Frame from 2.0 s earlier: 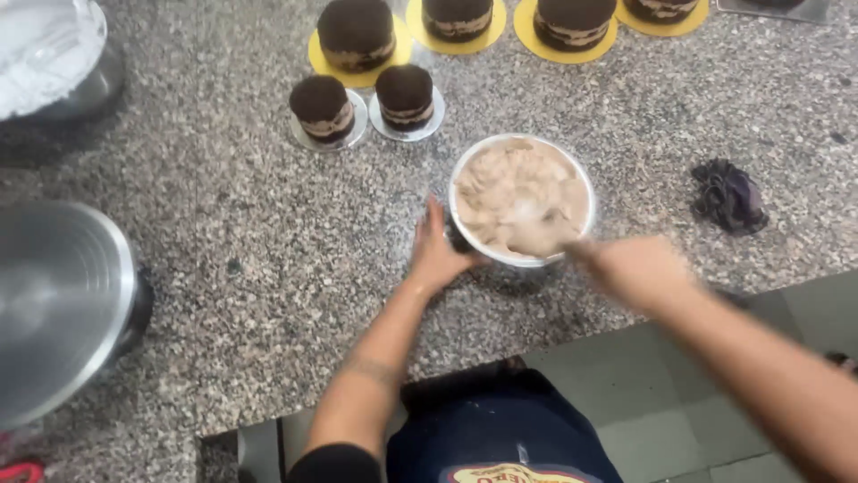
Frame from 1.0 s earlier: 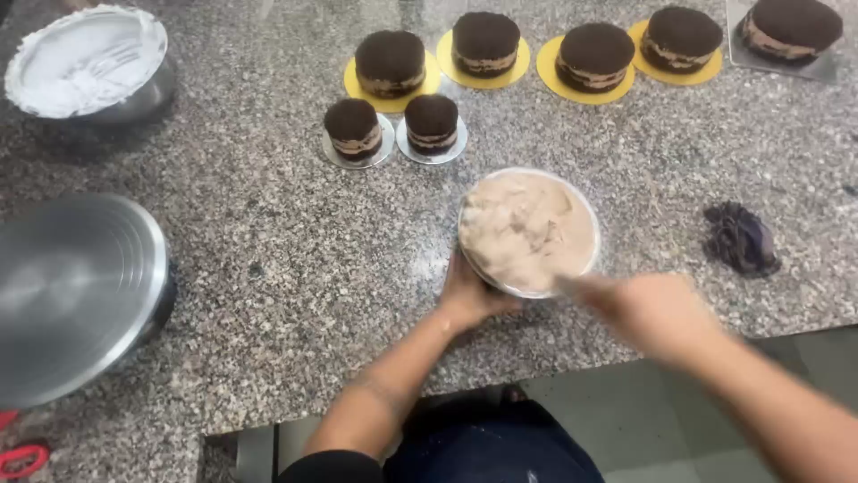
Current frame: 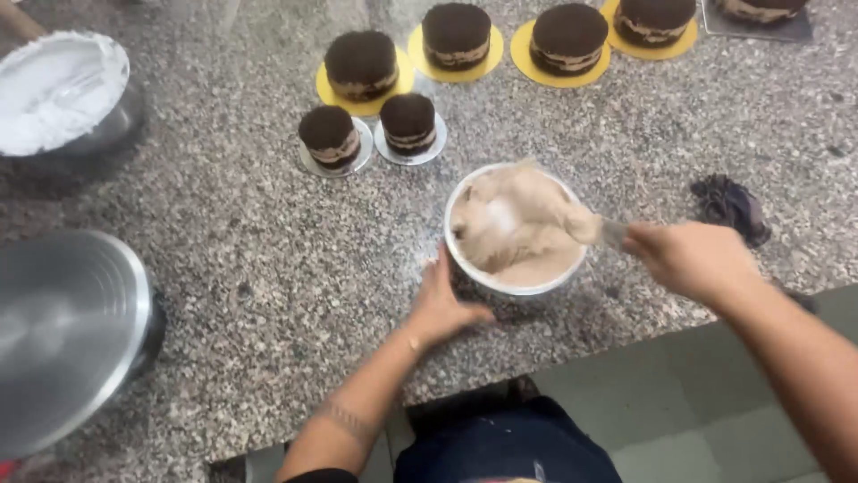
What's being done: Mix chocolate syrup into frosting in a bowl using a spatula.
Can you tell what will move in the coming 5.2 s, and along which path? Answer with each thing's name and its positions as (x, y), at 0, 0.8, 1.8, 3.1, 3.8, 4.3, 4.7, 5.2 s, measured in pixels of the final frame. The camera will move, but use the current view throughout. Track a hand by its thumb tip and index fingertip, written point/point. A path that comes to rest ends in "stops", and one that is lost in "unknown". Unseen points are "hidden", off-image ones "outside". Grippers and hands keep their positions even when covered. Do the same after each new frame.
metal spatula with black handle: (610, 233) (574, 252) (599, 207) (668, 287) (619, 340) (621, 326) (623, 318) (528, 312)
steel bowl of chocolate frosting: (517, 229) (508, 216) (509, 198) (510, 191) stops
left hand: (493, 305)/(441, 227) (498, 298)/(452, 222) (478, 252)/(437, 212) (465, 250)/(439, 216) (441, 237)/(417, 217) (431, 235)/(402, 209) (419, 236)/(389, 210) (429, 217)/(394, 184)
right hand: (608, 258)/(597, 238) (593, 271)/(580, 255) (634, 252)/(615, 218) (699, 342)/(691, 325) (666, 398)/(650, 360) (607, 373)/(580, 341) (660, 368)/(646, 359) (581, 362)/(562, 330)

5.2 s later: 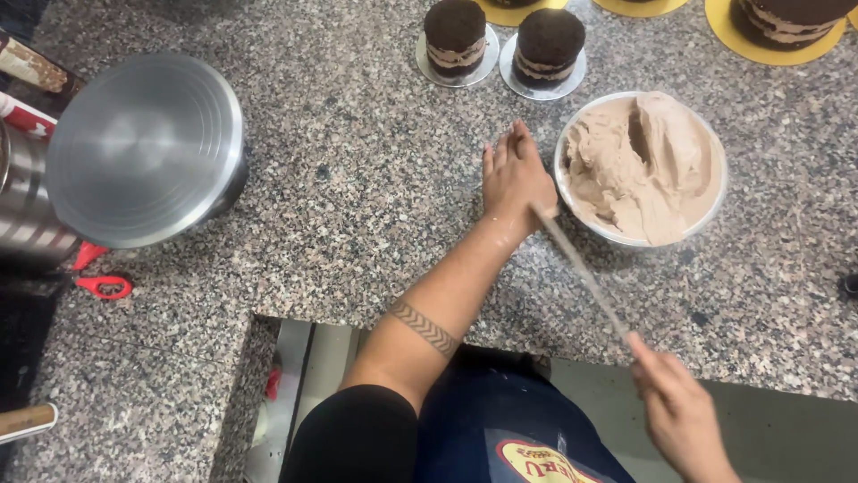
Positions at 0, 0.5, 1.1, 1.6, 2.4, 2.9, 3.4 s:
metal spatula with black handle: (603, 306) (745, 348) (794, 276) stops
dark crumpled cloth: (850, 286) (850, 286) (850, 286) (850, 286) (534, 399) (579, 344) (742, 345)
left hand: (536, 168)/(512, 120) (509, 199)/(483, 147) (505, 255)/(483, 208) (508, 330)/(477, 288) (514, 281)/(507, 238) (535, 336)/(541, 297) (538, 393)/(521, 439)
right hand: (641, 378)/(634, 339) (793, 415)/(778, 392) (737, 350)/(748, 339) (655, 302)/(645, 287) (551, 427)/(526, 418) (593, 358)/(565, 332) (786, 334)/(763, 303)

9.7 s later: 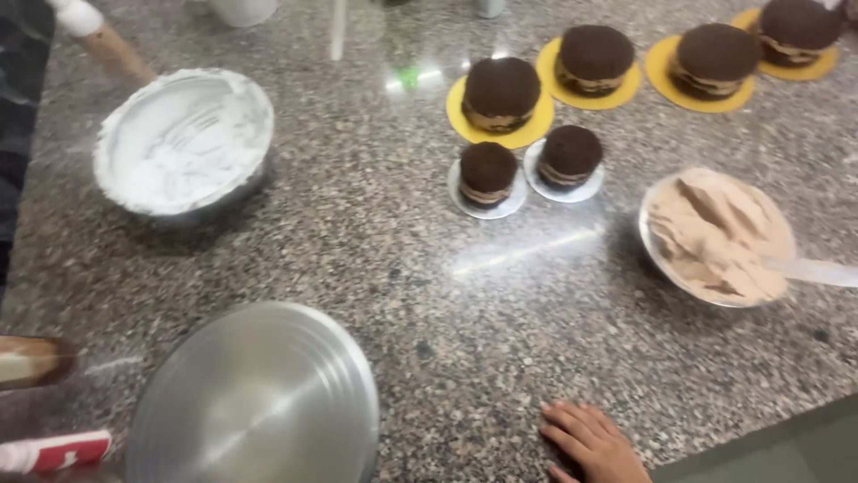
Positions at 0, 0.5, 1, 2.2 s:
chocolate syrup bottle with white cap: (30, 362) (260, 269) (542, 327) (590, 329)
right hand: (554, 466)/(548, 426) (634, 466)/(617, 447) (778, 411)/(757, 401) (700, 402)/(690, 332)

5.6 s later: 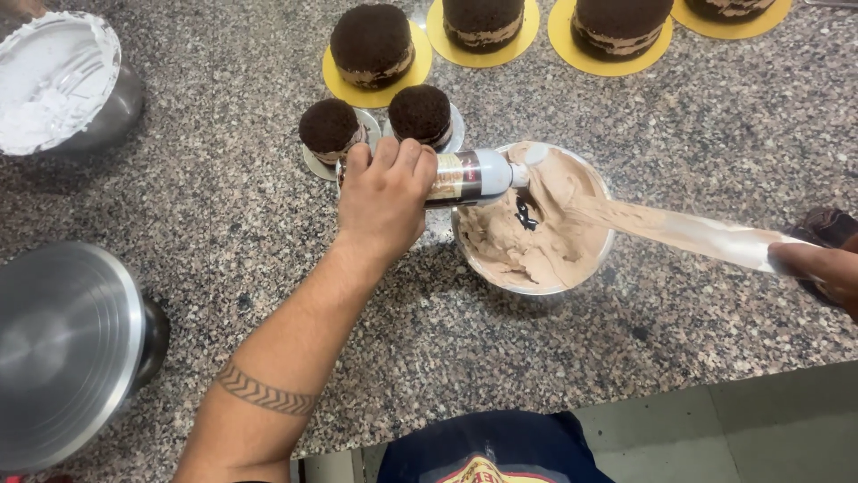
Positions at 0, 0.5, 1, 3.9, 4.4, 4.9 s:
chocolate syrup bottle with white cap: (440, 178) (438, 181) (425, 187) (133, 206) (3, 228) (3, 228)
left hand: (406, 183)/(422, 157) (404, 185)/(418, 166) (402, 200)/(412, 179) (228, 208)/(188, 204) (172, 230)/(134, 242) (317, 300)/(281, 284)

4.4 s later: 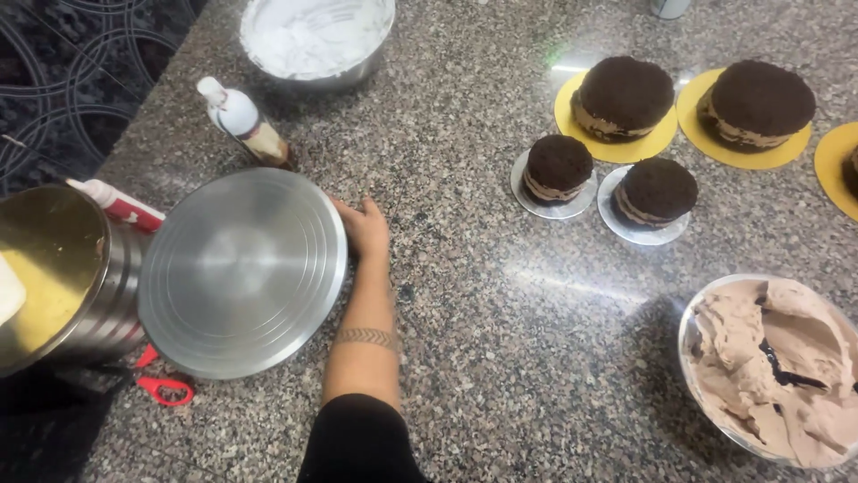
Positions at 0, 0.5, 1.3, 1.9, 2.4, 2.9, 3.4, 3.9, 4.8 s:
left hand: (361, 199)/(323, 195) (487, 335)/(461, 304) (580, 415)/(565, 388) (648, 360)/(668, 358) (667, 409)/(653, 368) (713, 421)/(696, 325) (720, 430)/(692, 335) (718, 424)/(693, 342) (721, 421)/(690, 337)

